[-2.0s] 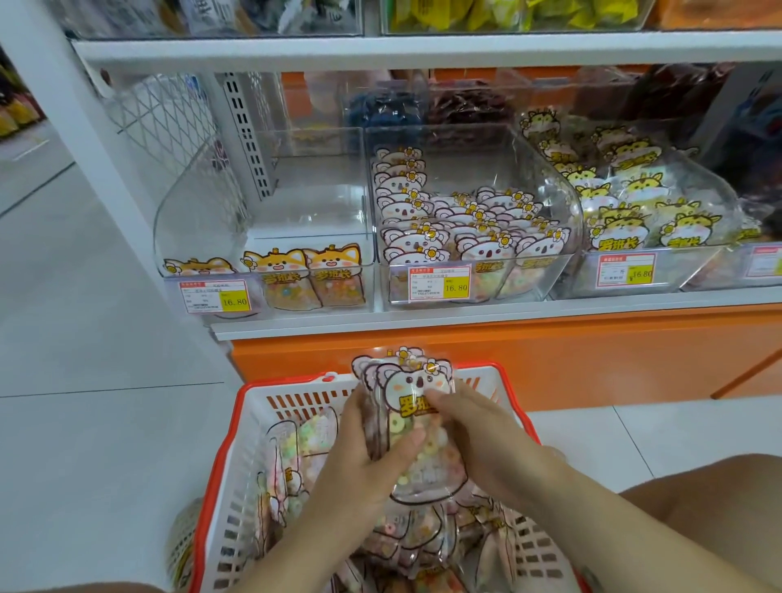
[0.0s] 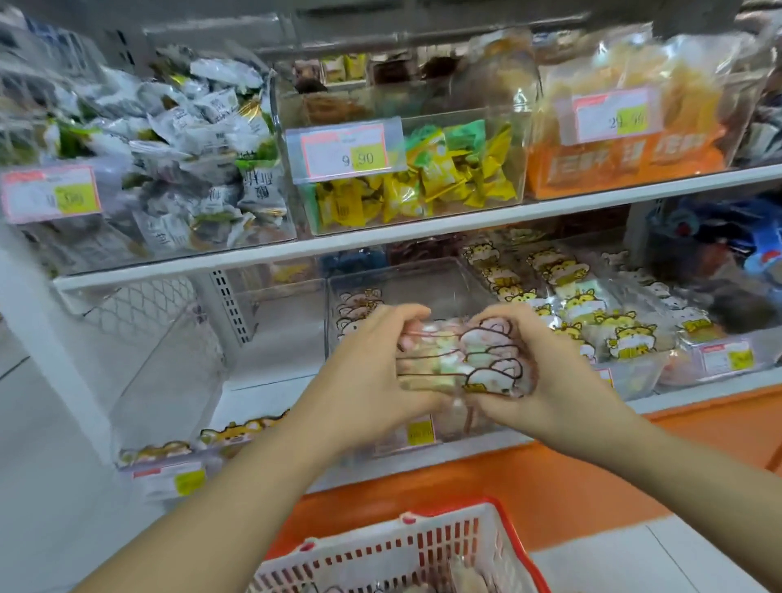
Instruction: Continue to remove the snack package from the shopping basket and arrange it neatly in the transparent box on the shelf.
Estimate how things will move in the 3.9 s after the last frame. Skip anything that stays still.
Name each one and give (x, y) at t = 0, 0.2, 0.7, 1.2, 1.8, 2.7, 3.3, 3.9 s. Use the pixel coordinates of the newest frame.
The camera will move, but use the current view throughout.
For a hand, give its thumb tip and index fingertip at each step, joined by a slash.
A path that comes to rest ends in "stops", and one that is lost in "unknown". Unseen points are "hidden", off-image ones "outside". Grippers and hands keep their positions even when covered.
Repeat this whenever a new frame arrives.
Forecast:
stack of koala candy packs: (464, 358) (463, 300) (429, 276) (408, 301) (402, 320) (416, 316) stops
left hand: (453, 410)/(432, 316) (422, 338)/(398, 279) (402, 318)/(405, 314) (402, 324)/(396, 331) (380, 317)/(361, 332) (406, 325)/(400, 316) (390, 318)/(396, 320) (397, 324)/(401, 321)
right hand: (462, 403)/(466, 336) (465, 333)/(483, 283) (430, 299)/(429, 250) (421, 322)/(396, 282) (415, 334)/(385, 300) (422, 321)/(421, 305) (423, 330)/(430, 328) (429, 306)/(417, 312)

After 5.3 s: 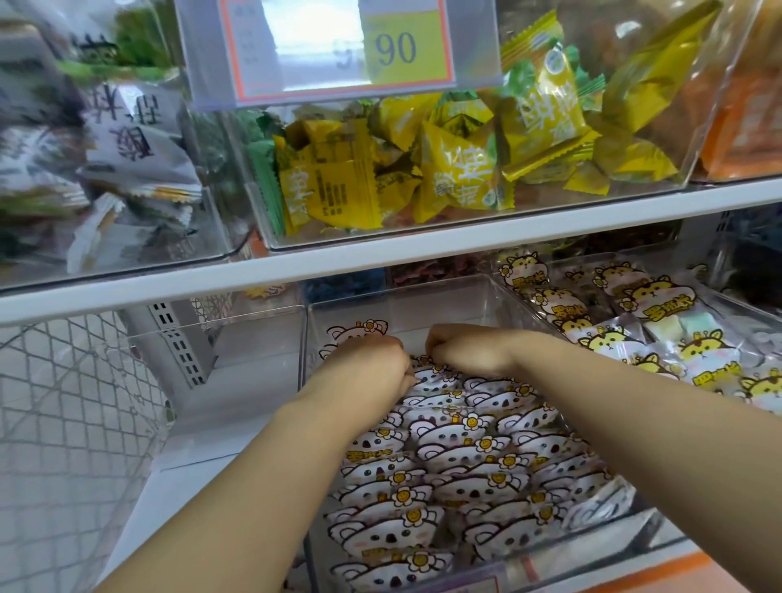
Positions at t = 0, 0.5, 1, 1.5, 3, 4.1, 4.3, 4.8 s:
left hand: (412, 375)/(403, 378) (398, 386)/(409, 374) outside outside outside outside outside outside
right hand: (438, 359)/(440, 364) (477, 359)/(451, 348) outside outside outside outside outside outside

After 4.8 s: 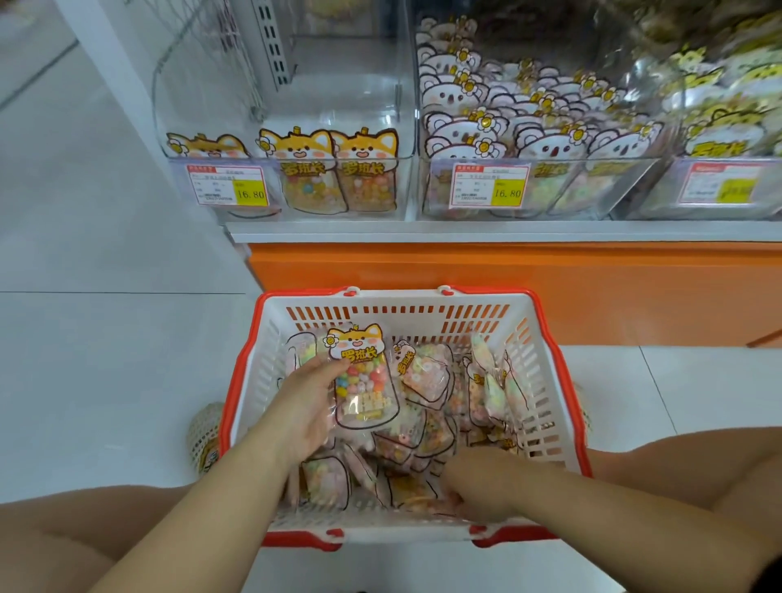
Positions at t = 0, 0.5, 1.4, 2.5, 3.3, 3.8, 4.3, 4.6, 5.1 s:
orange fox candy pack: (362, 377) (359, 353) (399, 373) (271, 130) (224, 142) (216, 146) (222, 147) (209, 133) (209, 133)
orange fox candy pack: (422, 492) (479, 353) (422, 358) (295, 124) (228, 136) (216, 142) (224, 138) (210, 123) (210, 123)
left hand: (348, 368)/(360, 365) (339, 332)/(360, 337) (391, 368)/(412, 352) (244, 150)/(215, 73) (179, 129)/(196, 121) (172, 129)/(183, 115) (171, 123)/(169, 95) (204, 133)/(217, 117) (346, 438)/(367, 425)
right hand: (470, 499)/(478, 510) (511, 337)/(500, 336) (457, 342)/(451, 341) (296, 154)/(295, 131) (246, 161)/(255, 161) (199, 131)/(251, 163) (196, 100)/(237, 150) (215, 68)/(219, 79) (446, 436)/(440, 433)

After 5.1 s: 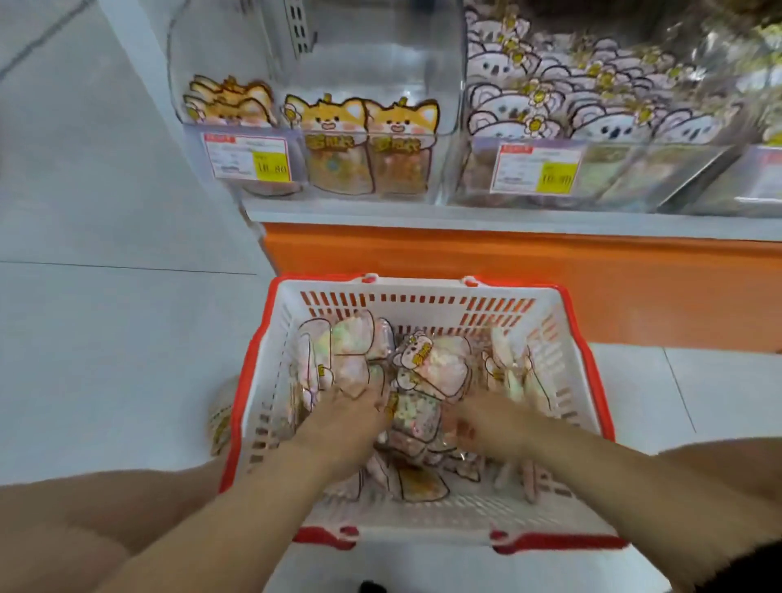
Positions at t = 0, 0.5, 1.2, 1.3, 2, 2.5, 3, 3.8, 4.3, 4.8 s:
orange fox candy pack: (420, 482) (407, 481) (439, 391) (444, 371) (335, 372) (356, 368) (346, 346) (383, 347) (399, 316) (401, 337)
orange fox candy pack: hidden hidden hidden hidden hidden (433, 421) (427, 353) (423, 325) (416, 321) (452, 330)
koala candy pack: (415, 413) (415, 413) (415, 413) (415, 413) (415, 413) (402, 406) (421, 432) stops
left hand: (359, 434)/(380, 421) (348, 466)/(374, 451) (401, 410)/(392, 424) (417, 382)/(409, 404) (326, 367)/(304, 384) (346, 360)/(321, 375) (334, 330)/(340, 342) (381, 348)/(389, 319) (420, 330)/(434, 319) (394, 288)/(427, 318)
right hand: (461, 436)/(454, 432) (443, 506)/(428, 506) (458, 392)/(462, 391) (457, 384)/(470, 386) (450, 430)/(465, 432) (429, 439)/(432, 433) (444, 385)/(437, 363) (447, 321)/(435, 294) (461, 273)/(434, 260) (464, 304)/(451, 286)

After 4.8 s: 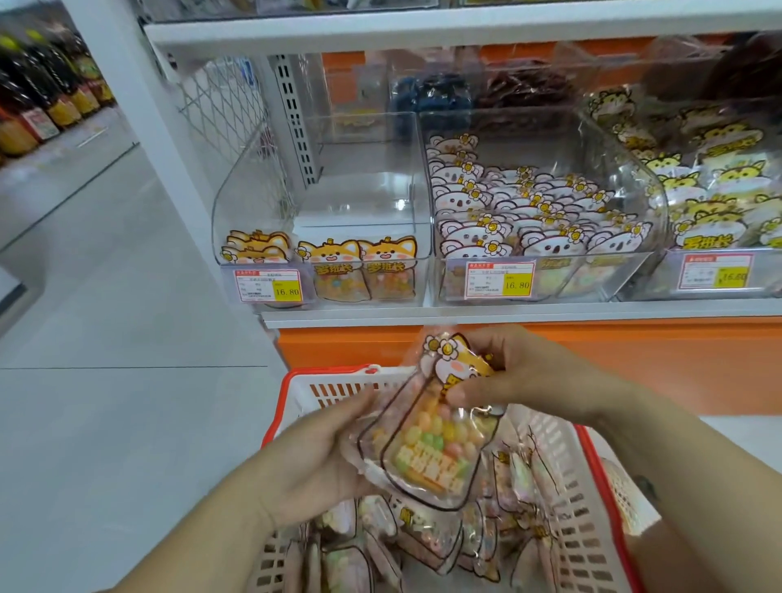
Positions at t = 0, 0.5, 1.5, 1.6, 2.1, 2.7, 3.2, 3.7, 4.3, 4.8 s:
orange fox candy pack: (393, 434) (333, 424) (350, 449) (348, 450) (353, 446) (364, 430) (339, 428) (374, 402) (388, 393) (304, 372)
orange fox candy pack: (440, 422) (345, 421) (360, 444) (359, 445) (362, 444) (372, 428) (348, 425) (384, 374) (398, 390) (314, 371)
orange fox candy pack: hidden hidden (456, 514) (456, 514) (453, 525) (462, 445) (442, 425) (408, 400) (411, 389) (328, 378)
left hand: (388, 388)/(421, 409) (344, 425)/(339, 418) (359, 443)/(352, 438) (357, 444)/(350, 439) (359, 444)/(354, 438) (373, 425)/(360, 416) (351, 420)/(341, 416) (385, 417)/(394, 393) (418, 436)/(398, 384) (307, 412)/(324, 338)
right hand: (445, 401)/(435, 383) (430, 461)/(443, 466) (486, 563)/(448, 532) (471, 554)/(450, 515) (451, 539)/(467, 551) (494, 448)/(504, 457) (456, 422)/(455, 431) (407, 428)/(393, 411) (409, 424)/(439, 363) (369, 392)/(325, 338)

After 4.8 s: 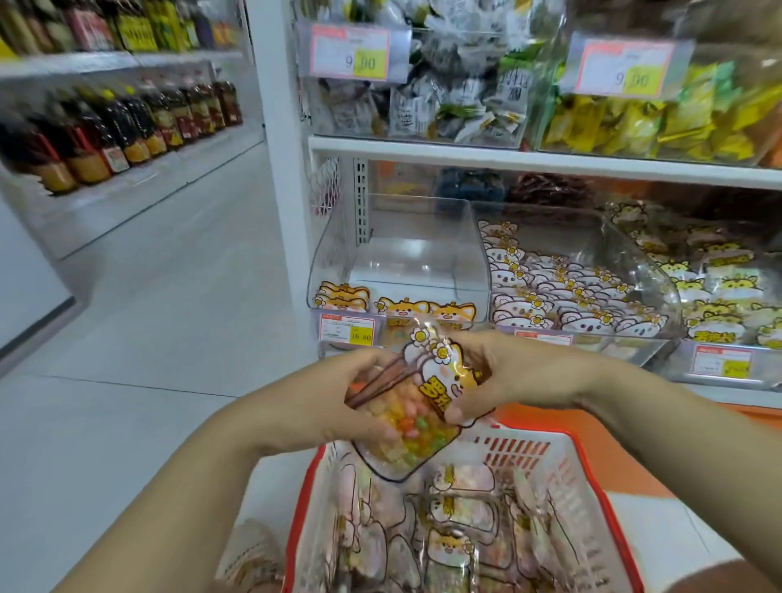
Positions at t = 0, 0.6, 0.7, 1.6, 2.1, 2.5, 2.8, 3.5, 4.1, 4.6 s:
orange fox candy pack: (401, 401) (415, 234) (412, 252) (401, 291) (397, 294) (397, 299) (398, 301) (406, 301) stops
orange fox candy pack: (409, 401) (418, 236) (415, 254) (403, 288) (397, 289) (398, 294) (397, 295) (405, 295) stops
orange fox candy pack: (418, 408) (424, 242) (420, 259) (411, 292) (450, 301) stops
left hand: (397, 435)/(413, 376) (363, 294)/(369, 268) (371, 308)/(381, 287) (372, 318)/(382, 301) (375, 318)/(381, 302) (387, 321)/(388, 291) (393, 295)/(395, 273) (386, 286)/(397, 279) (387, 287)/(397, 289) (395, 306)/(400, 293)
right hand: (450, 424)/(414, 376) (432, 252)/(428, 214) (425, 265)/(419, 234) (410, 306)/(398, 286) (380, 291)/(397, 310) (392, 285)/(397, 303) (394, 288)/(400, 307) (455, 289)/(444, 298) (449, 302)/(439, 308) (451, 297)/(463, 302)

